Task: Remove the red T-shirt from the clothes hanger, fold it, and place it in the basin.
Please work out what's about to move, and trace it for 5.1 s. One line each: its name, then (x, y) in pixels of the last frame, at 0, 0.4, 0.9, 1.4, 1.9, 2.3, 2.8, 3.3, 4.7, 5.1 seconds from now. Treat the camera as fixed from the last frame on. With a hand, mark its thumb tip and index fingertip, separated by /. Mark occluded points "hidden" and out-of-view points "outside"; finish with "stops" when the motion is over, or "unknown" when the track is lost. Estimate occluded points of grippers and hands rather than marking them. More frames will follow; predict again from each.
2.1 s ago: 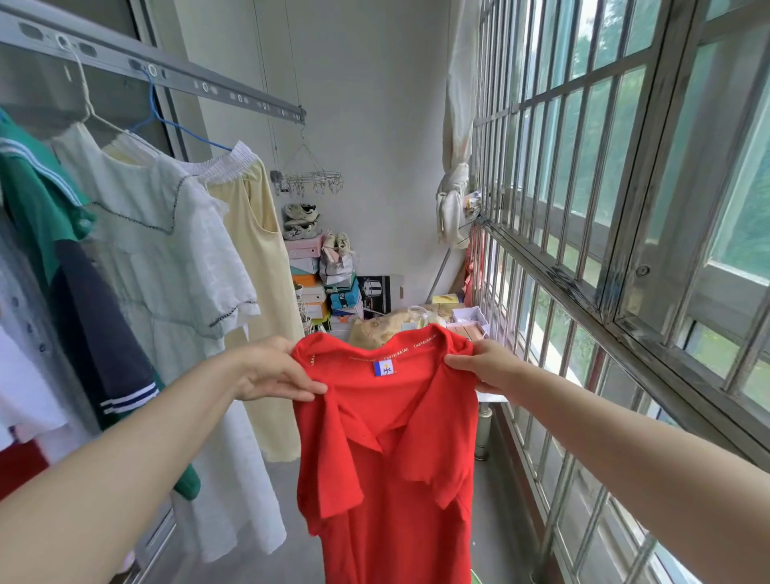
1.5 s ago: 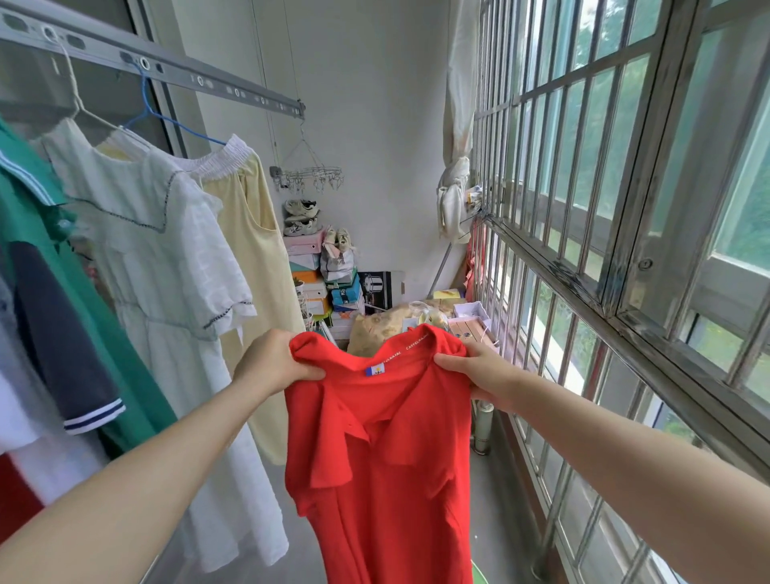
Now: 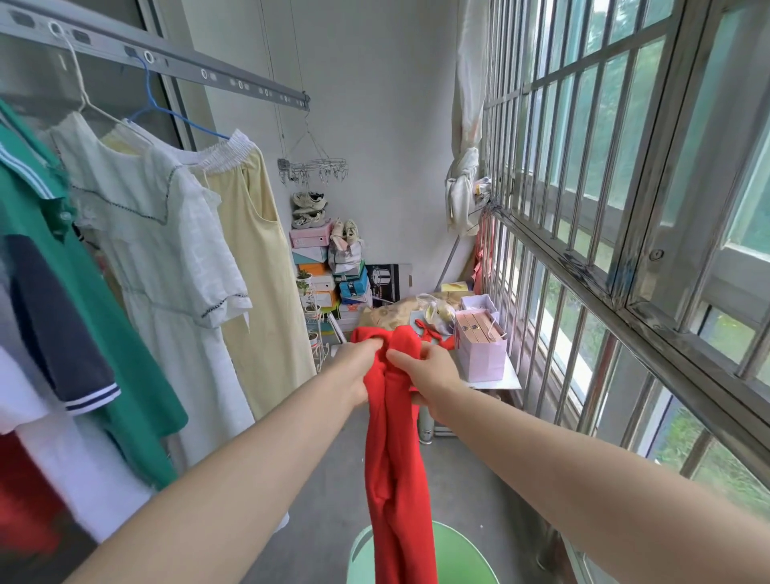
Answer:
red T-shirt: (397, 458) (404, 453) (388, 442) (366, 429) (376, 474) (394, 472) (382, 489) (391, 492) (417, 506) (409, 484)
left hand: (384, 344)/(391, 345) (425, 380)/(412, 342) (371, 362)/(384, 333) (337, 338)/(359, 307) (343, 356)/(370, 380) (362, 405)/(373, 373) (367, 436)/(373, 396) (363, 412)/(357, 406) (377, 414)/(386, 415) (357, 401)/(369, 399)
right hand: (384, 352)/(391, 359) (397, 345)/(405, 349) (418, 358)/(428, 356) (382, 410)/(374, 405) (388, 358)/(383, 376) (409, 362)/(403, 382) (422, 435)/(409, 376) (416, 412)/(421, 400) (427, 413)/(421, 423) (450, 406)/(428, 390)

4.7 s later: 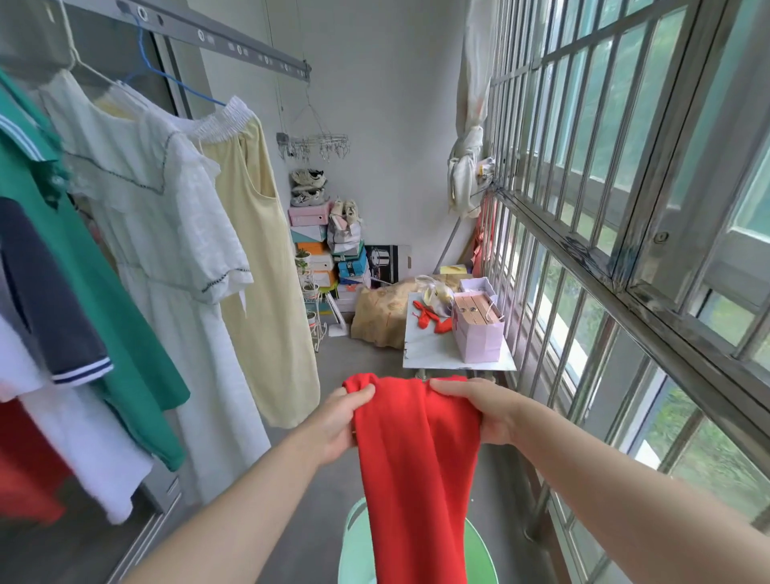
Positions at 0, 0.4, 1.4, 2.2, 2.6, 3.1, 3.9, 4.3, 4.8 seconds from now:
red T-shirt: (415, 476) (407, 455) (414, 461) (419, 455) (421, 447) (427, 446) (407, 464) (406, 501) (416, 511)
left hand: (377, 387)/(385, 389) (357, 375)/(369, 373) (384, 390)/(380, 380) (382, 382)/(355, 354) (385, 380)/(392, 376) (410, 422)/(406, 394) (382, 399)/(386, 393) (384, 425)/(360, 430) (378, 472)/(390, 450)
right hand: (427, 387)/(421, 397) (449, 381)/(428, 366) (437, 381)/(429, 379) (441, 358)/(427, 356) (444, 345)/(428, 353) (454, 338)/(441, 345) (440, 417)/(422, 409) (428, 436)/(426, 414) (460, 470)/(438, 438)

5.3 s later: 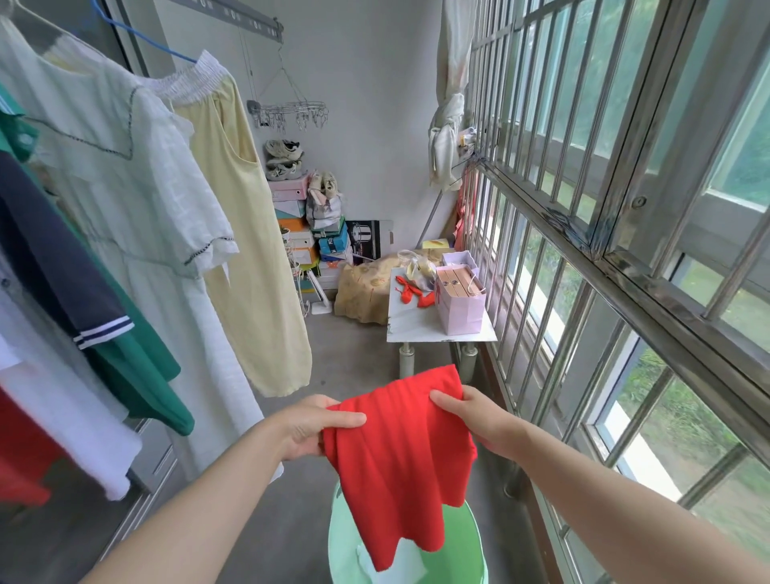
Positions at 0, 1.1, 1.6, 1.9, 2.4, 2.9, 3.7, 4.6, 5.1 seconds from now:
red T-shirt: (399, 458) (357, 470) (386, 468) (375, 448) (412, 428) (418, 405) (408, 395) (404, 392) (405, 411)
left hand: (369, 427)/(368, 425) (379, 433)/(375, 417) (377, 435)/(378, 409) (386, 415)/(384, 403) (424, 402)/(423, 392) (410, 384)/(416, 378) (334, 383)/(381, 397) (380, 394)/(399, 402) (379, 430)/(386, 423)
right hand: (428, 397)/(421, 400) (443, 431)/(442, 429) (449, 418)/(444, 414) (440, 409)/(439, 397) (444, 397)/(401, 419) (479, 380)/(431, 385) (437, 383)/(417, 375) (417, 406)/(405, 380) (453, 392)/(436, 391)

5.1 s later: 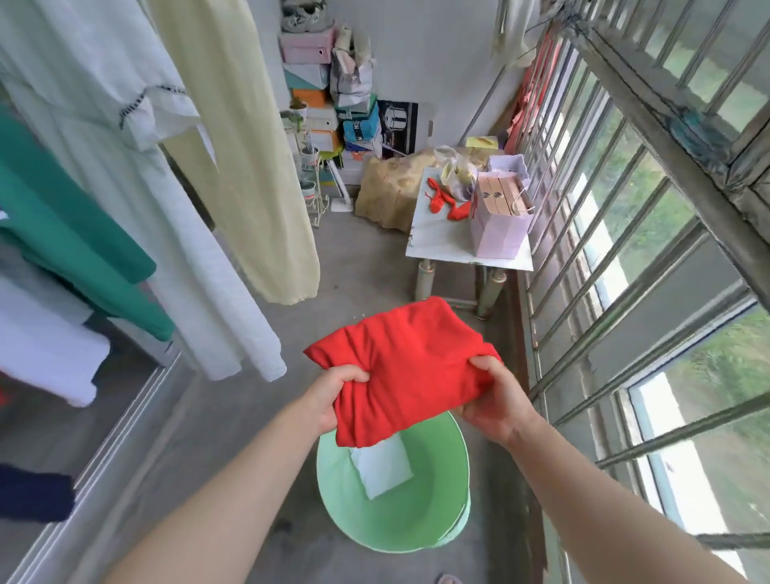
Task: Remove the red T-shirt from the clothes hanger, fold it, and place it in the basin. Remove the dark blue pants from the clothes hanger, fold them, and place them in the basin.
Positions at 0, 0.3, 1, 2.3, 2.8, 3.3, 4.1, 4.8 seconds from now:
red T-shirt: (403, 370) (396, 384) (385, 453) stops
left hand: (369, 384)/(378, 378) (368, 395)/(371, 385) (364, 455)/(369, 451) (357, 452)/(345, 450) (367, 482)/(366, 443) (363, 440)/(370, 442) (303, 384)/(304, 387) outside
right hand: (470, 365)/(448, 349) (433, 364)/(427, 368) (415, 445)/(407, 444) (401, 442)/(398, 425) (397, 453)/(385, 437) (403, 430)/(392, 429) (338, 366)/(322, 366) outside

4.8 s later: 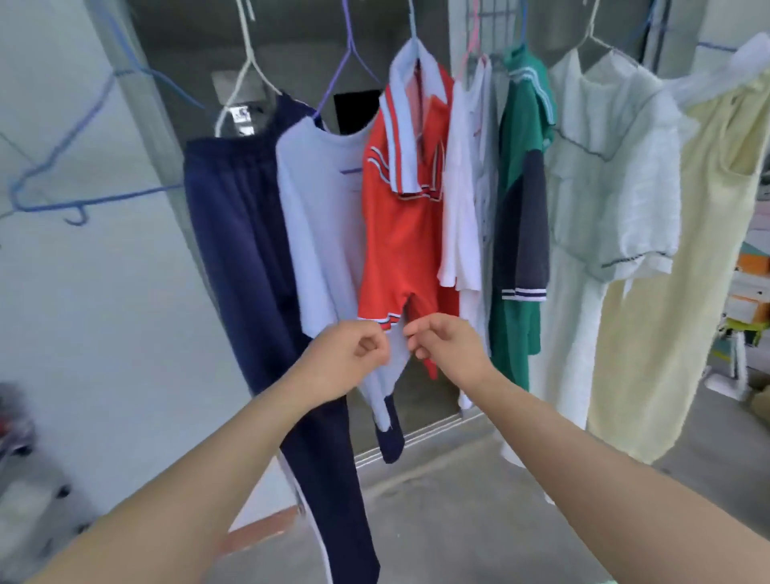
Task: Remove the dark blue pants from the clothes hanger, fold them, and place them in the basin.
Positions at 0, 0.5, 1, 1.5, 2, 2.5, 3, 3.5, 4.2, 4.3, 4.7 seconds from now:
dark blue pants with white stripes: (283, 325) (283, 325) (272, 296) (248, 307) (253, 352) (301, 422) (404, 497) (572, 509) (700, 518) (712, 529) outside
white clothes hanger: (249, 82) (249, 82) (249, 82) (198, 105) (149, 39) (261, 137) (261, 137) (261, 137) hidden hidden hidden
left hand: (382, 355)/(387, 363) (156, 165)/(163, 159) (190, 168)/(183, 171) (142, 212)/(117, 216) (184, 224)/(163, 230) (259, 303)/(242, 300) (357, 340)/(341, 335) (536, 312)/(514, 306) (592, 309)/(618, 304) (595, 325)/(629, 327) (704, 317)/(713, 315)
right hand: (426, 336)/(406, 335) (233, 161)/(209, 141) (192, 141)/(196, 147) (128, 108)/(145, 114) (194, 167)/(190, 149) (282, 285)/(275, 294) (411, 418)/(420, 454) (670, 553)/(635, 510) outside outside outside

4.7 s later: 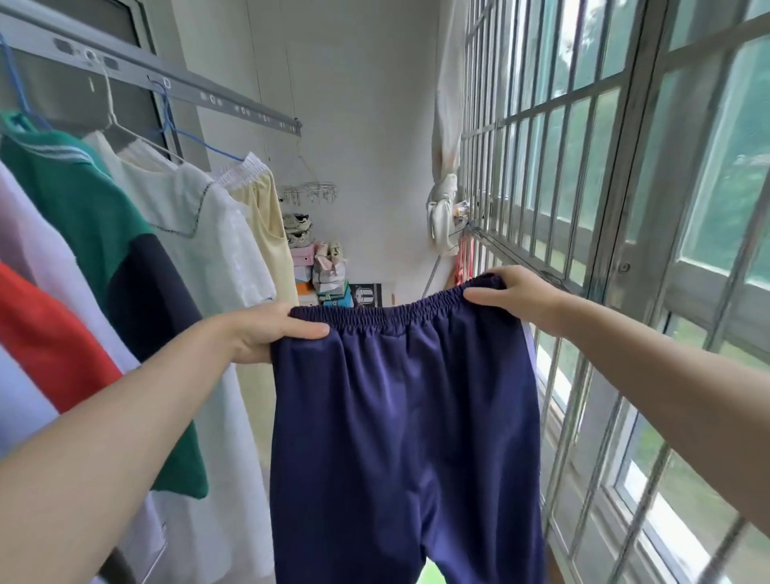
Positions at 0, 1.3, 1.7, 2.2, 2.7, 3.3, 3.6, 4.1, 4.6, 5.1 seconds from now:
dark blue pants with white stripes: (407, 434) (416, 397) (416, 393) (422, 403) (393, 401) (376, 419) (379, 426) (388, 504) (415, 499) (398, 485)
left hand: (336, 335)/(335, 332) (352, 286)/(346, 278) (374, 268)/(377, 280) (414, 266)/(387, 246) (343, 265)/(348, 233) (368, 394)/(363, 383) (340, 414)/(349, 407) (354, 369)/(352, 368) (366, 353)/(381, 343) (343, 392)/(355, 384)
right hand: (461, 294)/(468, 301) (477, 281)/(481, 276) (453, 255)/(456, 265) (410, 268)/(386, 244) (384, 329)/(379, 322) (371, 263)/(372, 276) (388, 263)/(388, 280) (400, 393)/(397, 388) (358, 447)/(377, 416) (404, 382)/(397, 387)

